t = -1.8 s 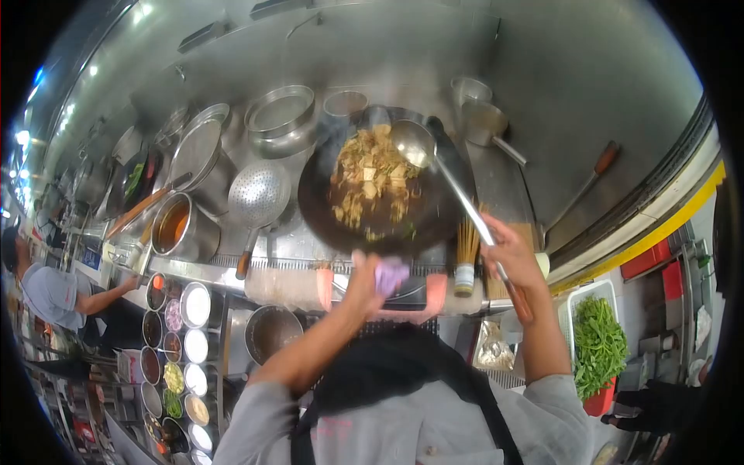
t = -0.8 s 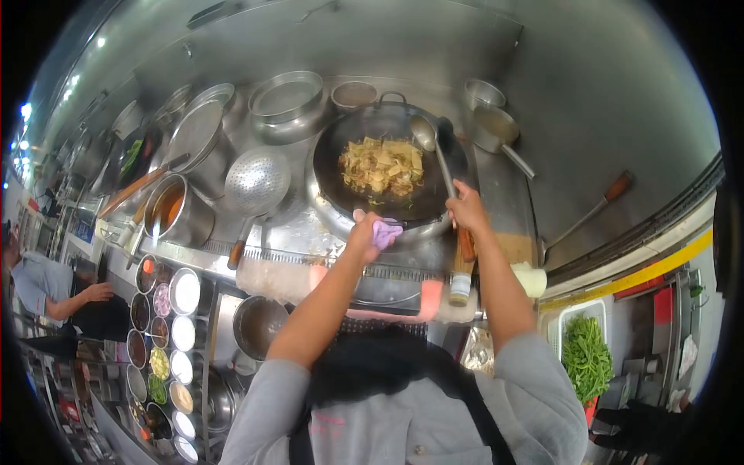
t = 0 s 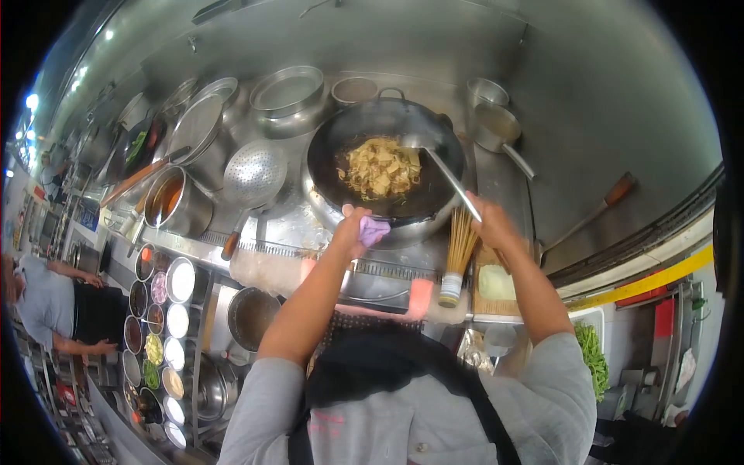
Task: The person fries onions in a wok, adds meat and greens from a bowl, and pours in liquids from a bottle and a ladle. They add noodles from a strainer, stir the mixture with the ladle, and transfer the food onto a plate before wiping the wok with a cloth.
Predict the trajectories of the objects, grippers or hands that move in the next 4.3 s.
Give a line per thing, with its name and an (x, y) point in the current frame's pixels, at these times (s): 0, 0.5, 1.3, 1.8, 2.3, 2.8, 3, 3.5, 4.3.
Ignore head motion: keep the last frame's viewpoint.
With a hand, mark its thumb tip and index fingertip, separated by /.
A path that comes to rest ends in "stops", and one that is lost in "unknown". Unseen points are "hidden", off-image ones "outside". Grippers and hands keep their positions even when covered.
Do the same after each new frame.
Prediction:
black wok: (385, 160) (384, 161) (370, 174) (374, 172) (370, 172) (366, 190) (369, 177) (368, 176) (355, 174)
steel ladle with wooden handle: (456, 186) (439, 232) (438, 220) (447, 223) (458, 230) (466, 227) (467, 229) (475, 230) (459, 222)
purple cloth: (372, 231) (380, 233) (363, 236) (362, 230) (354, 242) (353, 289) (351, 249) (349, 252) (357, 236)
stir-fried food: (380, 167) (379, 172) (368, 190) (373, 193) (365, 188) (364, 177) (364, 194) (359, 194) (353, 189)
left hand: (368, 208)/(374, 213) (373, 210)/(379, 213) (355, 214)/(366, 220) (355, 211)/(365, 216) (348, 221)/(354, 225) (344, 266)/(342, 263) (345, 226)/(350, 232) (343, 229)/(351, 232) (348, 215)/(355, 218)
right hand: (478, 222)/(469, 191) (468, 277)/(458, 240) (441, 288)/(451, 242) (447, 287)/(462, 245) (460, 291)/(472, 253) (471, 290)/(481, 249) (471, 288)/(481, 248) (477, 288)/(487, 252) (471, 281)/(479, 243)

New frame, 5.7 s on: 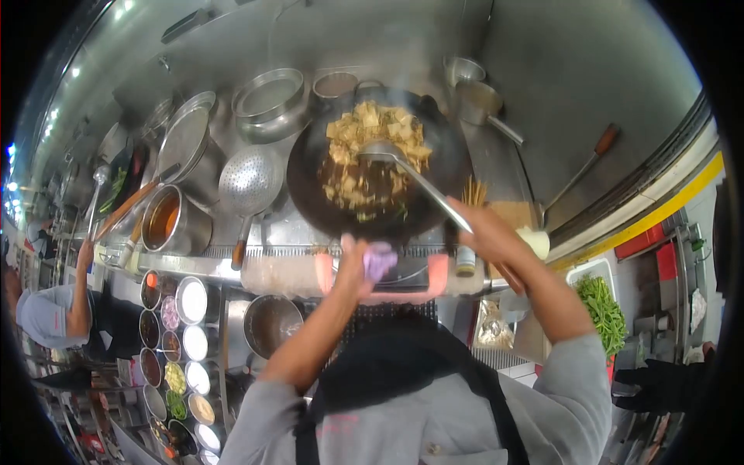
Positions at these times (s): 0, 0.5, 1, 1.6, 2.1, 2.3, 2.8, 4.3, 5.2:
black wok: (378, 166) (373, 147) (374, 159) (381, 162) (517, 355) (531, 448) outside hidden hidden
steel ladle with wooden handle: (439, 200) (470, 200) (428, 221) (435, 240) (484, 454) outside outside outside outside
purple cloth: (379, 260) (373, 239) (342, 248) (334, 253) (396, 371) (459, 428) outside outside outside
stir-fried food: (374, 149) (369, 144) (378, 171) (384, 172) (507, 336) (527, 434) outside outside outside
left hand: (367, 233)/(373, 232) (365, 221)/(353, 219) (337, 230)/(336, 227) (334, 235)/(342, 234) (410, 359)/(419, 355) (481, 423)/(481, 421) outside outside outside
right hand: (468, 233)/(452, 199) (476, 239)/(479, 213) (444, 243)/(433, 228) (439, 278)/(435, 256) outside/(472, 457) outside outside outside outside

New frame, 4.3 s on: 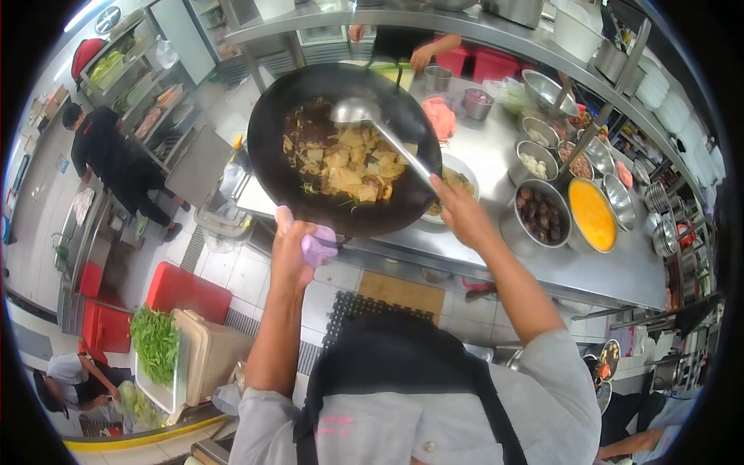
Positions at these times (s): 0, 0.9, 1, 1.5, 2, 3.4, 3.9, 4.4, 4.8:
black wok: (344, 149) (344, 138) (347, 138) (343, 130) (350, 128) (329, 140) (305, 173) (241, 288) (226, 438)
steel ladle with wooden handle: (407, 155) (401, 159) (377, 160) (488, 196) (389, 177) (505, 212) (502, 205) (354, 260) (203, 388)
purple cloth: (319, 245) (328, 223) (329, 223) (330, 211) (335, 213) (308, 224) (288, 271) (254, 407) outside
stir-fried food: (346, 163) (347, 158) (353, 160) (441, 190) stops
left hand: (310, 224)/(311, 222) (317, 201)/(315, 196) (318, 203)/(316, 197) (320, 190)/(318, 188) (325, 191)/(325, 190) (298, 202)/(296, 202) (275, 251)/(276, 252) (231, 401)/(228, 396) outside
right hand: (450, 208)/(437, 175) (456, 215)/(438, 183) (430, 208)/(411, 176) (533, 238)/(514, 211) (435, 226)/(416, 191) (529, 265)/(525, 234) (524, 248)/(524, 216) (387, 323)/(383, 293) (291, 429)/(275, 413)

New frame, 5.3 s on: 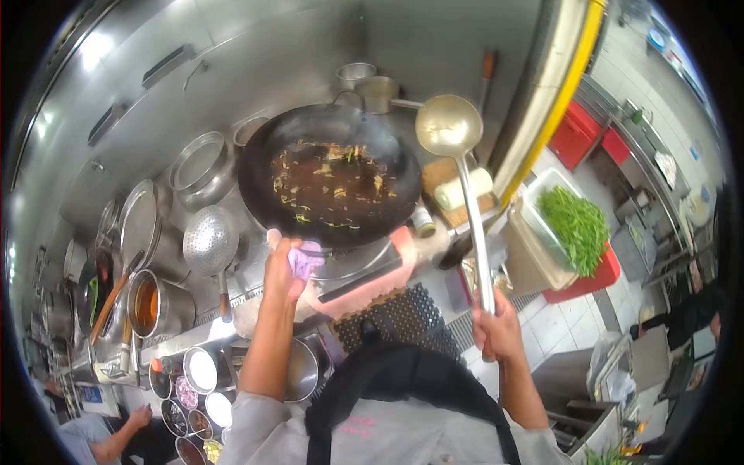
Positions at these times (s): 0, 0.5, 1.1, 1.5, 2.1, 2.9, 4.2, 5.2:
black wok: (330, 176) (304, 169) stops
steel ladle with wooden handle: (474, 219) (334, 117) (256, 131) (229, 115) (206, 153) (316, 120) (236, 135) (428, 150)
purple cloth: (305, 258) (303, 225) (302, 261) (288, 291) (284, 299) stops
left hand: (295, 237)/(300, 241) (289, 211)/(291, 211) (283, 242)/(284, 247) (280, 284)/(268, 281) (291, 325)/(286, 324) (428, 281)/(418, 269) (364, 375)/(365, 378) (402, 379)/(395, 366)
right hand: (475, 313)/(476, 296) (364, 152)/(356, 144) (260, 137)/(262, 140) (243, 126)/(244, 124) (216, 146)/(219, 148) (347, 122)/(338, 119) (262, 117)/(263, 122) (452, 175)/(443, 158)

